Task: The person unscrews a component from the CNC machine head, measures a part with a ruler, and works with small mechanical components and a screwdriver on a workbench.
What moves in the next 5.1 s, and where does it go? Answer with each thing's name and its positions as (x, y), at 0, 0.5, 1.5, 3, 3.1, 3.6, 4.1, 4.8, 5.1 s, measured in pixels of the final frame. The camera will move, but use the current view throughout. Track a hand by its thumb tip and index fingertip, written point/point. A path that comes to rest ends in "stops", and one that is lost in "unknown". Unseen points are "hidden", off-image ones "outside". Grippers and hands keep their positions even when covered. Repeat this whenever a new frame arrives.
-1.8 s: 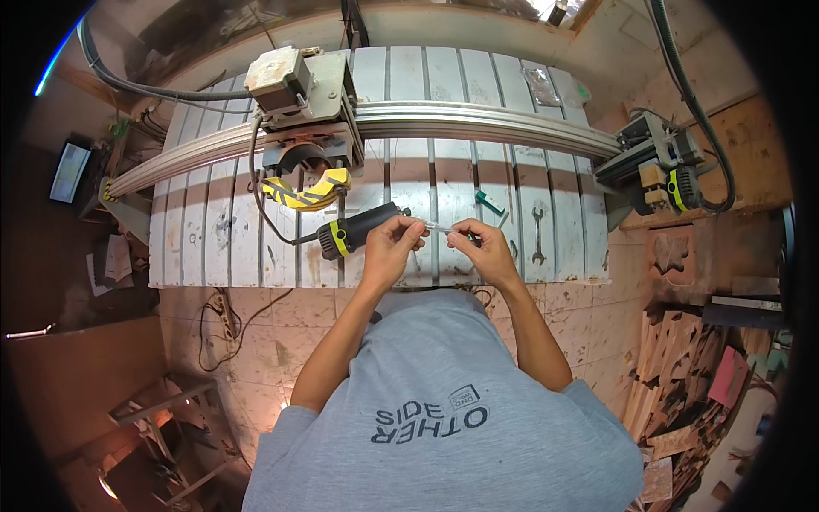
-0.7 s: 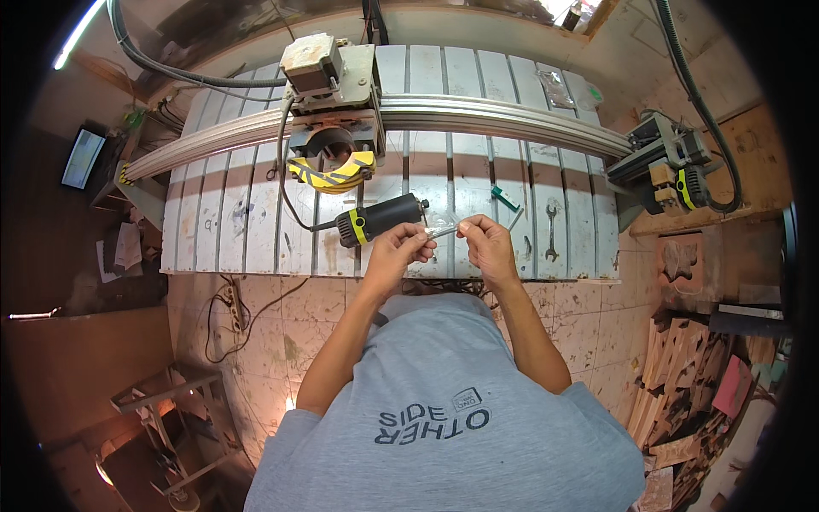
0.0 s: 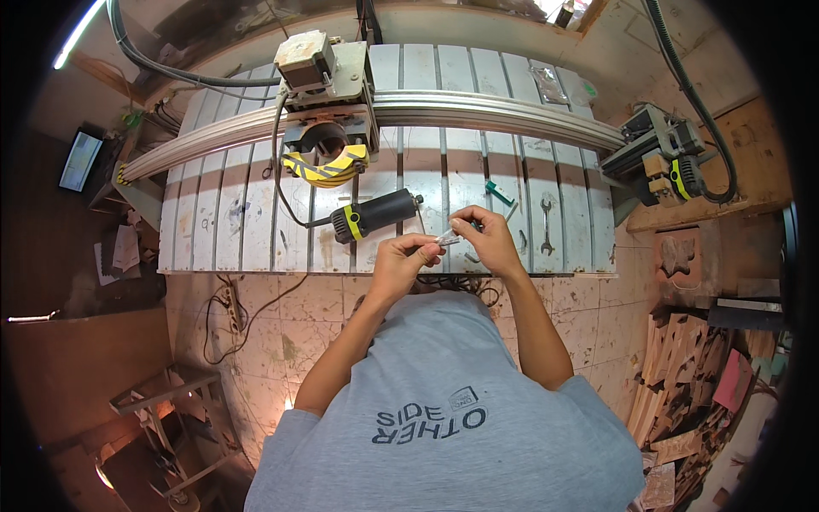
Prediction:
metal router bit: (445, 239) (448, 241) (445, 245) (439, 246) (439, 243) (452, 238) (460, 243) (464, 245) (463, 235)
left hand: (437, 248)/(440, 244) (437, 244)/(434, 244) (433, 243)/(429, 248) (434, 239)/(429, 237) (433, 237)/(427, 236) (437, 238)/(437, 239) (445, 240)/(445, 246) (449, 239)/(453, 247) (457, 238)/(458, 246)
right hand: (455, 220)/(452, 224) (462, 244)/(459, 237) (452, 249)/(449, 240) (445, 244)/(447, 241) (442, 250)/(445, 245) (461, 231)/(460, 223) (475, 227)/(473, 229) (476, 232)/(470, 228) (470, 231)/(463, 223)

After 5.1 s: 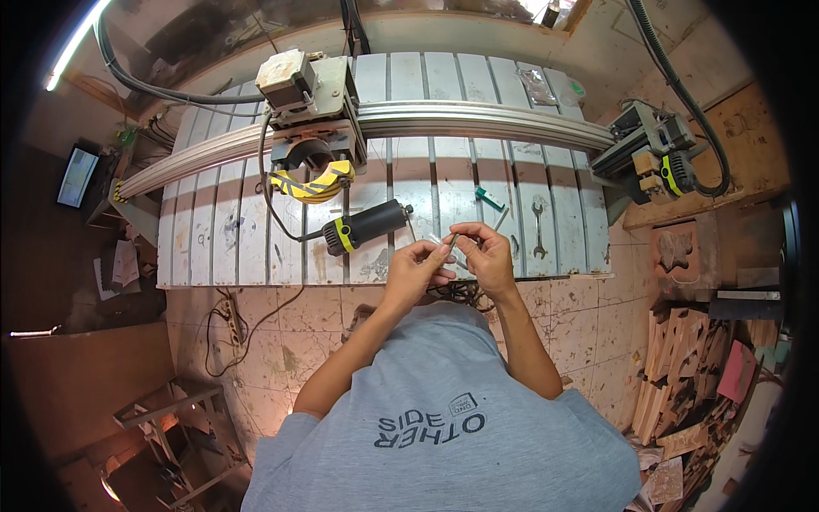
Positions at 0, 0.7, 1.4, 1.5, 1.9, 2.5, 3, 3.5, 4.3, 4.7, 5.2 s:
metal router bit: (452, 243) (470, 239) (500, 243) (490, 238) (456, 209) (456, 213) (456, 213) (456, 213) (456, 213) hidden hidden
small clear plastic bag: (439, 243) (441, 245) (454, 170) (451, 171) hidden hidden hidden hidden hidden hidden hidden
dark metal router bit: hidden hidden hidden hidden hidden hidden (464, 191) (447, 199) (464, 205) hidden hidden
left hand: (445, 247)/(447, 254) (448, 253)/(447, 262) (443, 178)/(442, 177) (435, 178)/(438, 174) (378, 234)/(384, 229) (363, 265)/(367, 258) (359, 275)/(363, 268) (355, 284)/(358, 276) (396, 306)/(402, 297) (442, 363)/(447, 358) (515, 388)/(512, 381)
right hand: (458, 239)/(452, 231) (483, 226)/(481, 218) (513, 239)/(513, 240) (501, 234)/(502, 234) (464, 201)/(466, 204) (484, 210)/(481, 201) (464, 200)/(461, 184) (454, 202)/(447, 196) (512, 324)/(511, 323) (479, 424)/(478, 424) (529, 445)/(524, 441)

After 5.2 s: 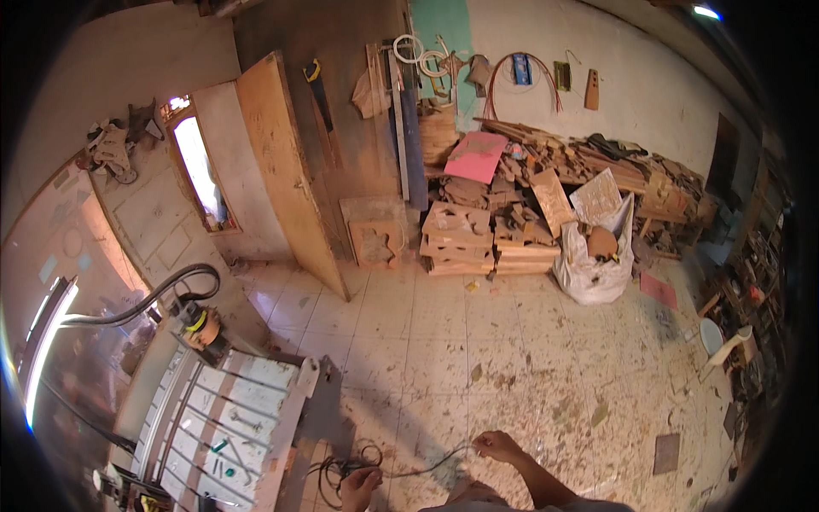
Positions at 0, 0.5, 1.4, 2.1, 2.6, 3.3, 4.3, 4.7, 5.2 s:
blue denim apron: (412, 147) (412, 147) (412, 147) (412, 147) (412, 147) (392, 138) (385, 139) (389, 141) hidden
left hand: (372, 471)/(374, 470) (439, 420)/(435, 417) (405, 295)/(404, 299) (384, 316)/(385, 318) (379, 305)/(380, 310) (371, 273)/(371, 282) (378, 278)/(377, 285) (408, 304)/(406, 311) (466, 318)/(463, 325)
right hand: (472, 445)/(474, 446) (486, 380)/(480, 386) (474, 292)/(466, 302) (459, 244)/(459, 243) (435, 211)/(433, 214) (391, 144)/(391, 142) (379, 147)/(379, 137) (385, 153)/(385, 151) (386, 211)/(381, 208)

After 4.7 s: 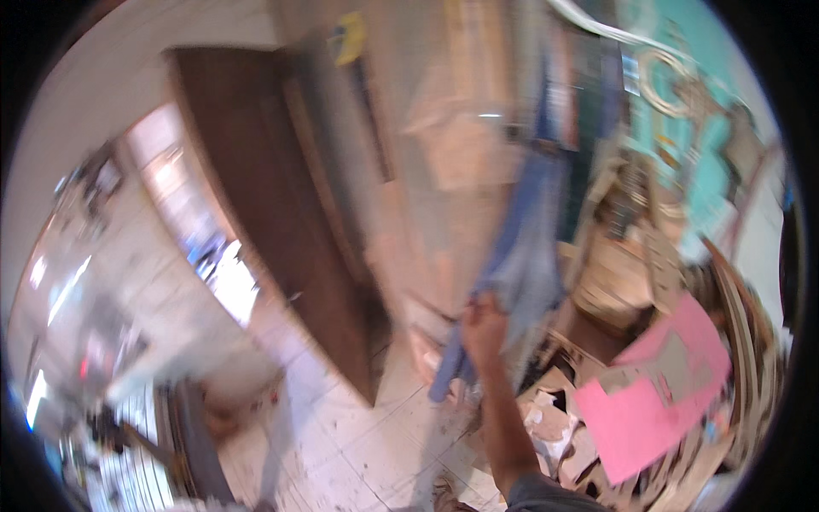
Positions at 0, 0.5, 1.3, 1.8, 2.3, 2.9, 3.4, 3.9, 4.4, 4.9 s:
left hand: outside/(358, 511) outside outside unknown
right hand: (471, 306)/(478, 296) (391, 427)/(393, 412) outside outside unknown

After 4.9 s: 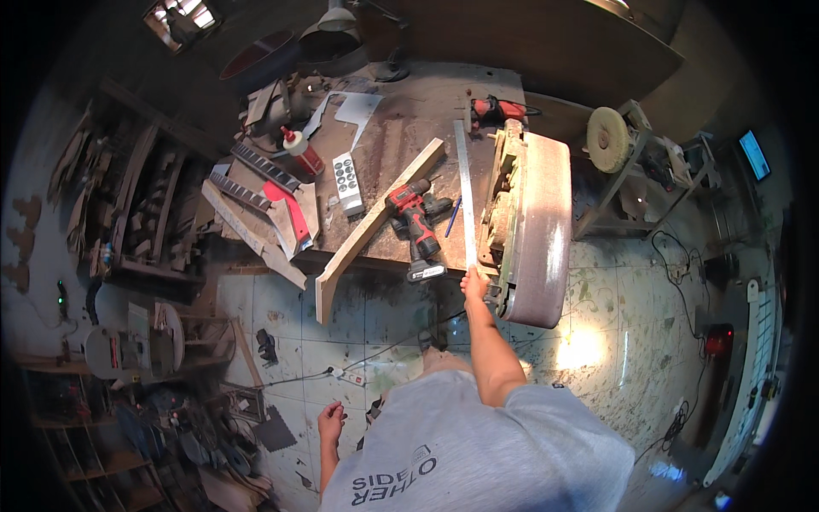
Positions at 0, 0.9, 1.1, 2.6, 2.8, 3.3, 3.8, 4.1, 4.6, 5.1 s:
steel ruler: (466, 195) (458, 260) (456, 309) outside (643, 503) (674, 482) (718, 462) (727, 458) (733, 455) (734, 450)
left hand: (341, 408)/(341, 404) (345, 409)/(345, 405) (347, 416)/(348, 410) (619, 451)/(610, 451) (634, 450)/(624, 451) (691, 431)/(684, 429) (707, 404)/(701, 402) (720, 392)/(716, 391) (744, 403)/(746, 399) (744, 404)/(748, 398)
right hand: (470, 263)/(464, 274) (460, 314)/(453, 317) (464, 348)/(461, 355) (601, 482)/(590, 488) (615, 482)/(602, 486) (640, 487)/(627, 488) (690, 467)/(684, 471) (707, 459)/(703, 462) (714, 462)/(712, 466) (719, 457)/(718, 461)

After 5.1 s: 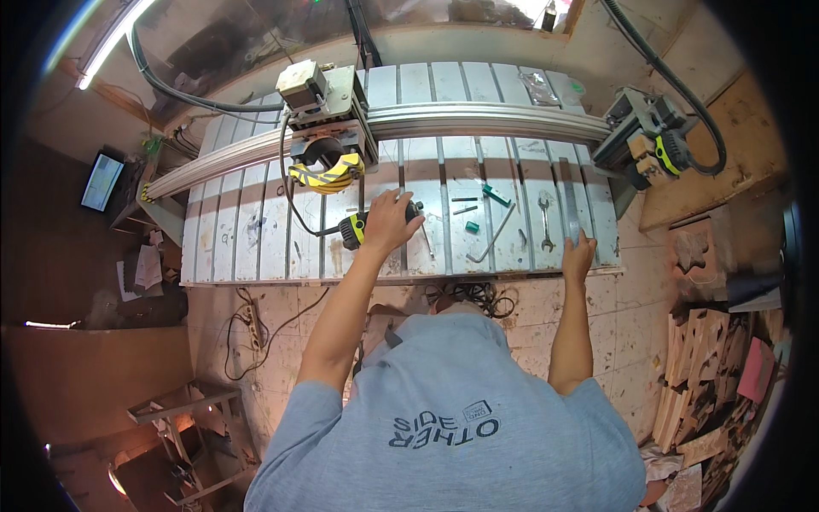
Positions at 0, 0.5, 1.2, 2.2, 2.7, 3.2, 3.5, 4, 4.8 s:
metal router bit: (465, 210) (465, 210) (465, 210) hidden hidden (434, 217) (435, 216) (432, 214) (428, 213)
dark metal router bit: (465, 200) (465, 200) (461, 202) (433, 217) (431, 217) (434, 216) (434, 215) (449, 210) (470, 202)
left hand: (420, 219)/(410, 196) (422, 226)/(416, 211) (423, 232)/(418, 216) (423, 231)/(419, 215) (422, 231)/(418, 215) (423, 229)/(418, 214) (424, 226)/(418, 212) (423, 227)/(419, 210) (423, 239)/(415, 210)
right hand: (568, 238)/(581, 228) (558, 224)/(565, 214) (469, 218)/(470, 216) (440, 218)/(441, 216) (437, 218)/(438, 217) (443, 221)/(437, 210) (442, 225)/(437, 211) (432, 225)/(429, 213) (429, 226)/(427, 216)

